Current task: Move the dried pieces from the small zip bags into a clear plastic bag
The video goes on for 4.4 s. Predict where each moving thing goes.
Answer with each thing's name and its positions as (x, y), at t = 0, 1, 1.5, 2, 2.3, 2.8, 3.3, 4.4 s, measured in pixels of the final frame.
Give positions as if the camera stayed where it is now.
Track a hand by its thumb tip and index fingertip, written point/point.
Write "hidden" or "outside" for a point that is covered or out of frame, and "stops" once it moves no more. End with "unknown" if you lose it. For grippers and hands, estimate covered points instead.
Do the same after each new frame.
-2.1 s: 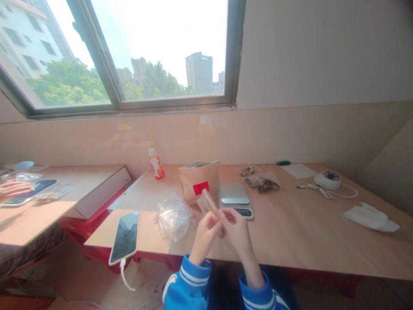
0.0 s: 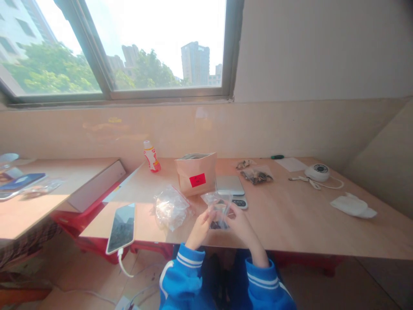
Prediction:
small clear zip bag with red seal: (218, 211) (218, 204) (207, 198) (201, 195) (188, 195) (181, 196) (193, 192) (203, 188)
pale dried slice: hidden hidden (218, 193) (221, 182) (204, 143) hidden hidden hidden
left hand: (217, 212)/(220, 203) (213, 207)/(218, 197) (200, 201)/(205, 191) (195, 201)/(196, 189) (183, 203)/(178, 191) (177, 205)/(173, 191) (197, 206)/(189, 189) (206, 200)/(202, 189)
right hand: (219, 212)/(218, 202) (223, 203)/(224, 193) (217, 196)/(220, 195) (223, 184)/(224, 183) (204, 148)/(208, 147) (199, 157)/(194, 153) (203, 190)/(200, 188) (212, 188)/(219, 181)

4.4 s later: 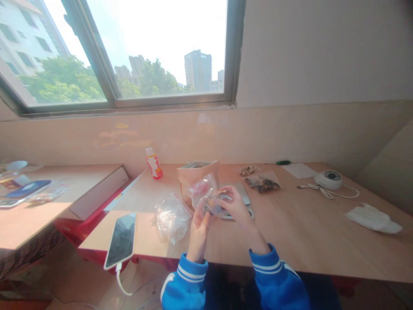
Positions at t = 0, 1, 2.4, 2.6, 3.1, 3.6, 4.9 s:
small clear zip bag with red seal: (206, 198) (184, 199) (178, 202) (168, 202) (177, 202) (176, 202) (213, 201)
long dark dried piece: hidden hidden (211, 162) (196, 164) hidden hidden hidden
left hand: (209, 211)/(205, 199) (188, 211)/(181, 200) (183, 213)/(177, 201) (171, 212)/(165, 203) (180, 211)/(174, 203) (184, 210)/(182, 204) (200, 220)/(203, 206)
right hand: (215, 199)/(223, 191) (212, 171)/(207, 165) (207, 162)/(207, 160) (191, 165)/(191, 167) (195, 178)/(189, 179) (181, 209)/(180, 210) (217, 189)/(216, 193)

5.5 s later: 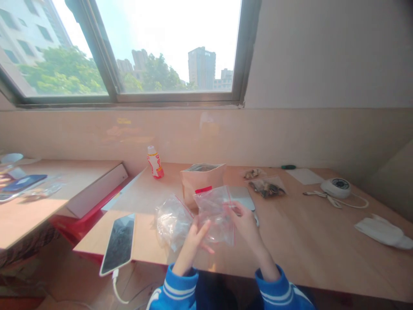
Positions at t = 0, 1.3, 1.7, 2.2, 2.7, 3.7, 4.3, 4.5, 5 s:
small clear zip bag with red seal: (214, 215) (176, 223) hidden hidden hidden hidden hidden hidden hidden
small clear zip bag with red seal: (270, 188) (283, 208) (263, 239) (234, 232) (226, 224) (225, 228) (266, 234) (251, 232) (242, 221)
left hand: (209, 220)/(208, 212) (173, 215)/(172, 207) (248, 241)/(242, 212) (228, 218)/(225, 221) (230, 220)/(229, 230) (236, 229)/(235, 242) (227, 225)/(240, 243) (241, 243)/(243, 223) (234, 229)/(237, 217)
right hand: (227, 205)/(223, 205) (296, 207)/(293, 200) (282, 218)/(281, 217) (248, 217)/(244, 216) (233, 228)/(229, 225) (239, 228)/(239, 232) (286, 221)/(284, 221) (276, 220)/(273, 220) (265, 223)/(264, 218)

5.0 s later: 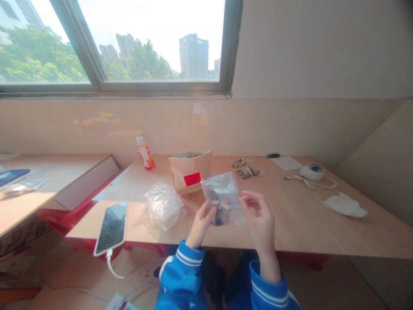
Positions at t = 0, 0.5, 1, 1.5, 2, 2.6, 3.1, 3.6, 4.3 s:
small clear zip bag with red seal: (223, 200) (223, 208) (226, 212) (226, 215) (200, 194) (187, 195) (189, 191) stops
round dark dried piece: hidden hidden hidden (220, 204) (237, 191) (184, 154) hidden hidden hidden
left hand: (216, 207)/(220, 198) (216, 210)/(216, 198) (220, 212)/(221, 204) (220, 213)/(224, 208) (195, 199)/(198, 193) (178, 200)/(179, 194) (181, 202)/(182, 190) (190, 202)/(190, 193) (190, 203)/(188, 195)
right hand: (242, 199)/(242, 196) (221, 215)/(220, 200) (224, 211)/(222, 197) (225, 207)/(222, 201) (236, 195)/(237, 191) (190, 150)/(183, 150) (187, 153)/(184, 153) (202, 180)/(200, 180) unknown

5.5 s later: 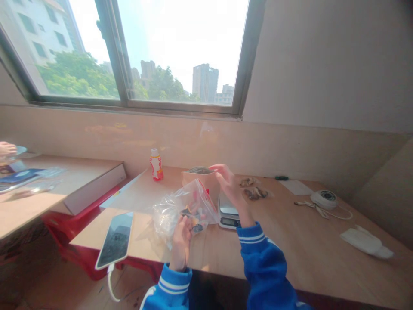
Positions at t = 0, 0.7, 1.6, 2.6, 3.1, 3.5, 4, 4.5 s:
small clear zip bag with red seal: (197, 207) (197, 209) (189, 201) (179, 202) (198, 202) (212, 211) (169, 212) hidden
small clear zip bag of dried pieces: (256, 193) (256, 193) (256, 193) (256, 193) (256, 193) (256, 193) (256, 193) (266, 190)
right hand: (216, 175)/(209, 171) (200, 207)/(199, 206) (211, 175)/(204, 173) (215, 163)/(214, 162) (212, 196)/(210, 190) (225, 197)/(221, 196) (248, 200)/(244, 199) (266, 196)/(269, 189)

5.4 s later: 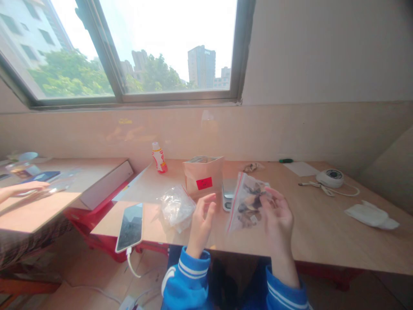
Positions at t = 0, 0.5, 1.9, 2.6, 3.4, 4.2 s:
small clear zip bag of dried pieces: (247, 203) (237, 216) (251, 205) (228, 198) (221, 197) (178, 197)
left hand: (209, 204)/(212, 199) (228, 213)/(227, 219) (220, 206)/(224, 205) (221, 207)/(219, 195) (214, 204)/(214, 194) (168, 203)/(168, 191)
right hand: (261, 197)/(265, 190) (242, 201)/(243, 192) (271, 197)/(269, 199) (244, 202)/(242, 198) (237, 200)/(239, 191) (207, 157)/(211, 149)

